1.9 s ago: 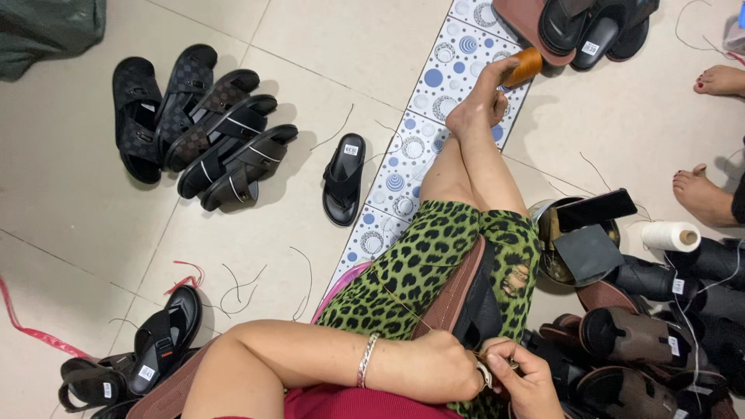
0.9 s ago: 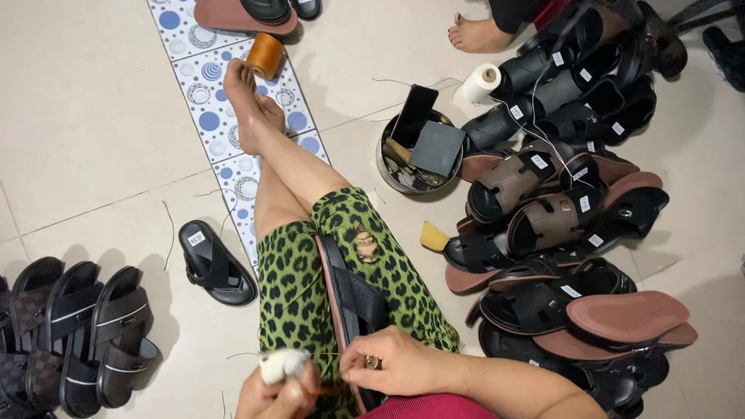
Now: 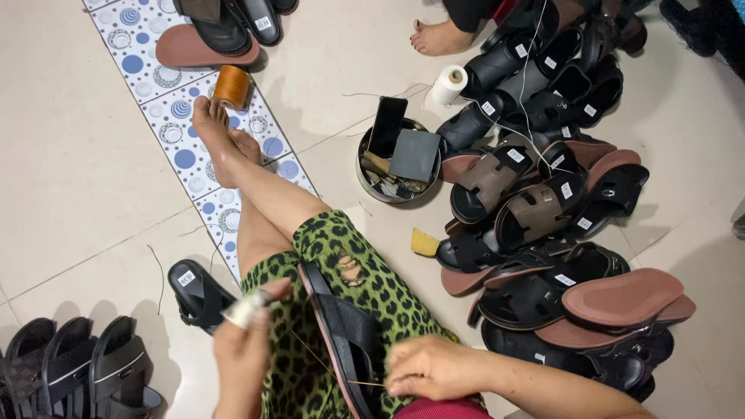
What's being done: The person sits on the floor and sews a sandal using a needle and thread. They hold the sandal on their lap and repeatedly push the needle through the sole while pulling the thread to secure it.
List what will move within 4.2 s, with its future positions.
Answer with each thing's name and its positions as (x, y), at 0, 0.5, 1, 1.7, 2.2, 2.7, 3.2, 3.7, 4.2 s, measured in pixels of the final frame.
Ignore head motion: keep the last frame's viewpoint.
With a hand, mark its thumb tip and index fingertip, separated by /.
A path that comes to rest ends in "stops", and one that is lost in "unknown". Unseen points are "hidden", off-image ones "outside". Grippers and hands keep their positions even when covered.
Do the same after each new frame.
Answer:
black sandal with brown sole: (347, 338) (347, 338) (335, 330) (336, 328) (344, 327) (341, 308) (342, 303) (341, 311) (351, 302)
sewing awl needle: (423, 305) (449, 269) (376, 355) (364, 360) (414, 343) (409, 340) (398, 319) hidden hidden
orange sewing thread: (355, 382) (366, 355) (348, 373) (337, 370) (372, 363) (308, 363) (319, 356) (313, 359) (307, 361)
left hand: (265, 309)/(278, 294) (182, 352)/(181, 350) (352, 402)/(318, 323) (318, 402)/(324, 383) (341, 382)/(337, 405) (382, 374)/(377, 387) (377, 376)/(369, 381) (366, 382)/(353, 403) (388, 359)/(382, 365)
right hand: (390, 394)/(390, 396) (431, 278)/(426, 260) (378, 369)/(351, 366) (363, 371)/(354, 354) (407, 361)/(389, 353) (393, 346)/(396, 348) (379, 326)/(390, 330) unknown

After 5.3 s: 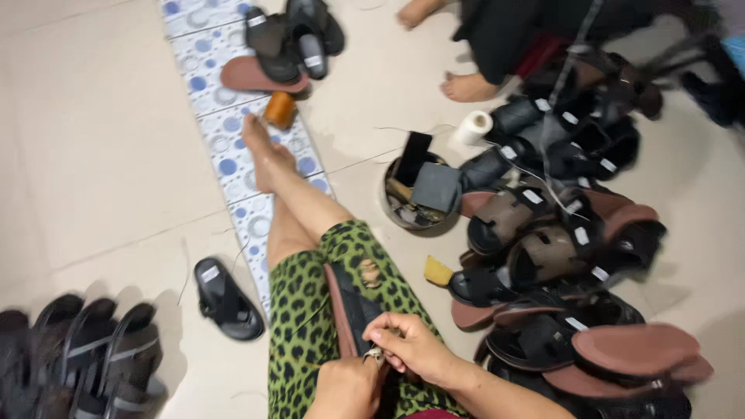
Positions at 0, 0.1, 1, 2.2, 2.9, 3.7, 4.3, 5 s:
black sandal with brown sole: (354, 317) (352, 318) (354, 306) (347, 333) (347, 329) (343, 326) (348, 336) (341, 309)
sewing awl needle: (390, 335) (391, 333) (404, 318) (386, 342) (391, 349) (387, 342) (394, 328) (401, 314)
orange sewing thread: (312, 317) (314, 320) (333, 355) hidden hidden hidden hidden (315, 351)
left hand: (379, 375)/(373, 372) (387, 369)/(380, 367) (386, 360)/(386, 366) (372, 389)/(357, 388) (362, 384)/(357, 385) (370, 380)/(349, 387) (354, 378)/(347, 378) (386, 379)/(362, 368)
right hand: (372, 332)/(367, 341) (372, 334)/(367, 343) (389, 315)/(385, 320) (367, 339)/(360, 337) (369, 353)/(375, 353) (365, 344)/(370, 350) (376, 348)/(376, 355) (400, 311)/(398, 321)

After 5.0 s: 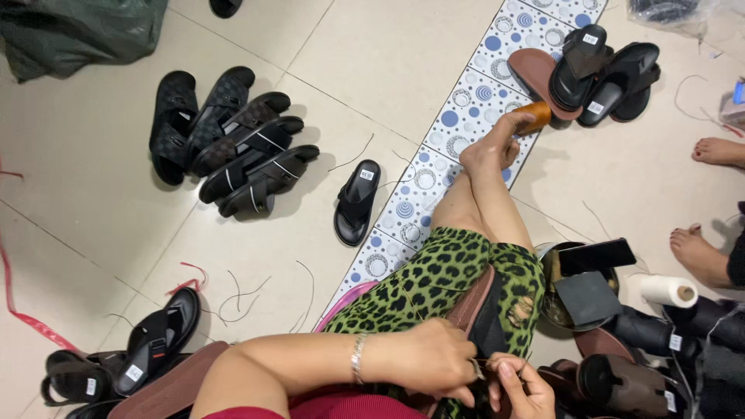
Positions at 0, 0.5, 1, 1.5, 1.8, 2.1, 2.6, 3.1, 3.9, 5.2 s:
black sandal with brown sole: (475, 314) (476, 316) (470, 318) (471, 322) (471, 325) (474, 331) (462, 346) (462, 346) (462, 346) (470, 341)
sewing awl needle: (501, 365) hidden hidden hidden hidden hidden outside outside hidden (474, 362)
orange sewing thread: (419, 317) (425, 327) (423, 331) (423, 329) (423, 332) (411, 320) (463, 377) (474, 390) (462, 364) (451, 346)
left hand: (473, 402)/(455, 371) (482, 376)/(476, 374) (476, 381)/(470, 380) (471, 408)/(449, 392) (458, 393)/(435, 383) (466, 366)/(447, 362) (416, 365)/(386, 370) (483, 299)/(484, 295) (436, 323)/(439, 283) (418, 331)/(424, 313)
right hand: (504, 363)/(492, 367) (504, 363)/(495, 360) (497, 364)/(488, 364) (493, 369)/(483, 375) (472, 380)/(456, 369) (456, 378)/(454, 376) outside outside (497, 396)/(490, 363) (469, 368)/(472, 351)

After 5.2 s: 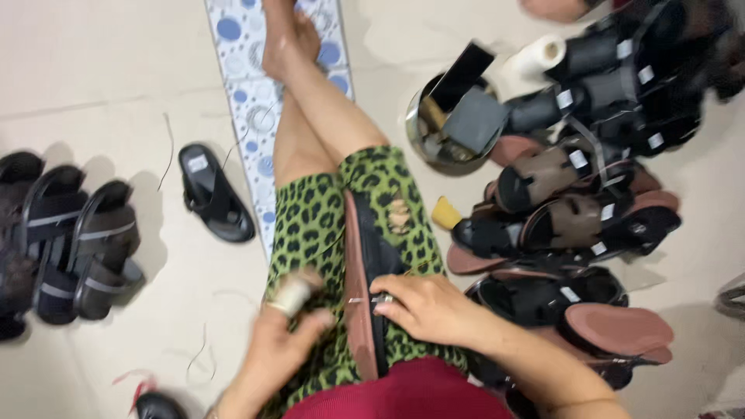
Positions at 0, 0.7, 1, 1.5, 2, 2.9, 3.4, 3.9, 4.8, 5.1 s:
black sandal with brown sole: (370, 277) (370, 275) (368, 272) (362, 258) (361, 253) (371, 276) stops
sewing awl needle: (380, 299) (382, 305) (455, 300) (396, 307) (409, 299) (430, 285) (429, 295) (427, 305) (486, 253) (402, 293)
orange sewing thread: (353, 300) (362, 305) (384, 302) (376, 303) (304, 284) (378, 302) (389, 299) (385, 297) (374, 307) (369, 303)
left hand: (317, 312)/(311, 291) (354, 316)/(346, 288) (335, 294)/(329, 281) (367, 313)/(351, 291) (380, 312)/(364, 316) (332, 302)/(326, 297) unknown
right hand: (378, 309)/(373, 289) (394, 311)/(379, 296) (436, 308)/(414, 280) (401, 295)/(406, 313) (401, 278)/(396, 289) (409, 290)/(405, 288) (499, 253)/(501, 251) (409, 306)/(399, 278) (470, 261)/(470, 231) (401, 300)/(376, 290)

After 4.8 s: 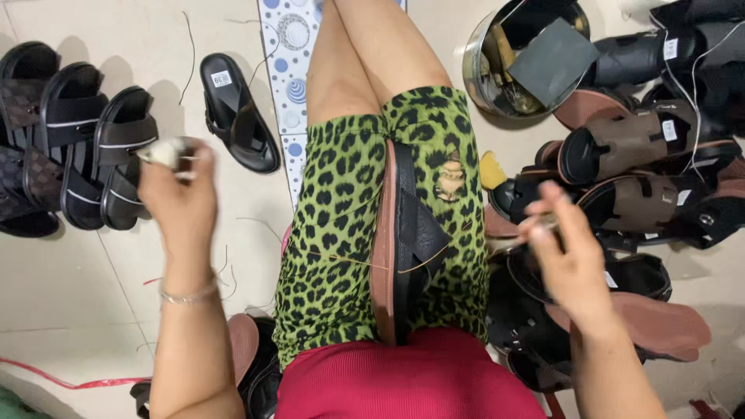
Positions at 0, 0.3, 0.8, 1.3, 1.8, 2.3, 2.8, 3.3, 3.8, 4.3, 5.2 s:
black sandal with brown sole: (405, 239) (406, 237) (407, 233) (409, 244) (409, 223) (405, 238) stops
sewing awl needle: (549, 227) (445, 262) (408, 257) (447, 254) (490, 251) (565, 235) (631, 221) (691, 209) (494, 291) (464, 275) (422, 252)
orange sewing thread: (407, 268) (405, 266) (384, 260) (431, 275) (440, 272) (352, 255) (424, 249) (428, 263) (404, 262) (412, 255) (390, 253)
left hand: (222, 156)/(207, 150) (391, 296)/(383, 206) (383, 281)/(378, 225) (385, 270)/(381, 268) (410, 282)/(402, 299) (372, 339)/(366, 325) (371, 310)/(340, 322) (356, 318)/(355, 330) (286, 102)/(321, 107) (266, 190)/(254, 167) (350, 280)/(361, 269)
right hand: (526, 233)/(536, 199) (442, 269)/(415, 254) (411, 268)/(404, 253) (480, 285)/(456, 261) (459, 261)/(456, 264) (397, 288)/(378, 282) (627, 193)/(625, 182) (657, 189)/(667, 173) (467, 291)/(455, 305) (489, 244)/(477, 223) (414, 261)/(407, 240)

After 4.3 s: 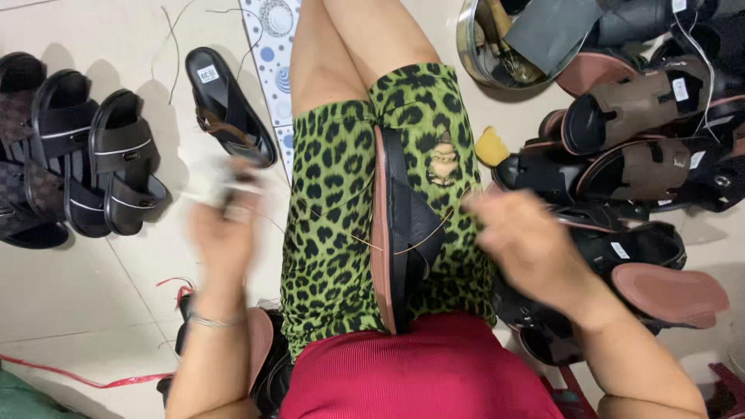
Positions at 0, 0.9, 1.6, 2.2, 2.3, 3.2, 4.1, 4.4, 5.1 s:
black sandal with brown sole: (402, 229) (397, 229) (401, 208) (397, 229) (397, 229) (397, 229) (399, 222) (399, 229) (401, 208)
sewing awl needle: (460, 266) (418, 244) (463, 240) hidden hidden (517, 209) (385, 243) (423, 238) (459, 234)
orange sewing thread: (407, 248) (384, 247) (426, 243) (347, 247) (402, 243) (395, 235) (377, 237) (387, 240) (424, 234)
left hand: (256, 191)/(242, 169) (345, 277)/(355, 266) (419, 265)/(398, 274) (333, 313)/(340, 310) (332, 265)/(345, 252) (226, 112)/(251, 126) (395, 268)/(385, 191) (359, 266)/(366, 246) (425, 250)/(401, 268)
right hand: (486, 231)/(472, 211) (411, 253)/(403, 232) (438, 252)/(438, 258) (393, 262)/(396, 255) (457, 208)/(475, 208) (471, 191)/(470, 232) (413, 245)/(394, 234) (412, 247)/(406, 222) (434, 244)/(440, 253)

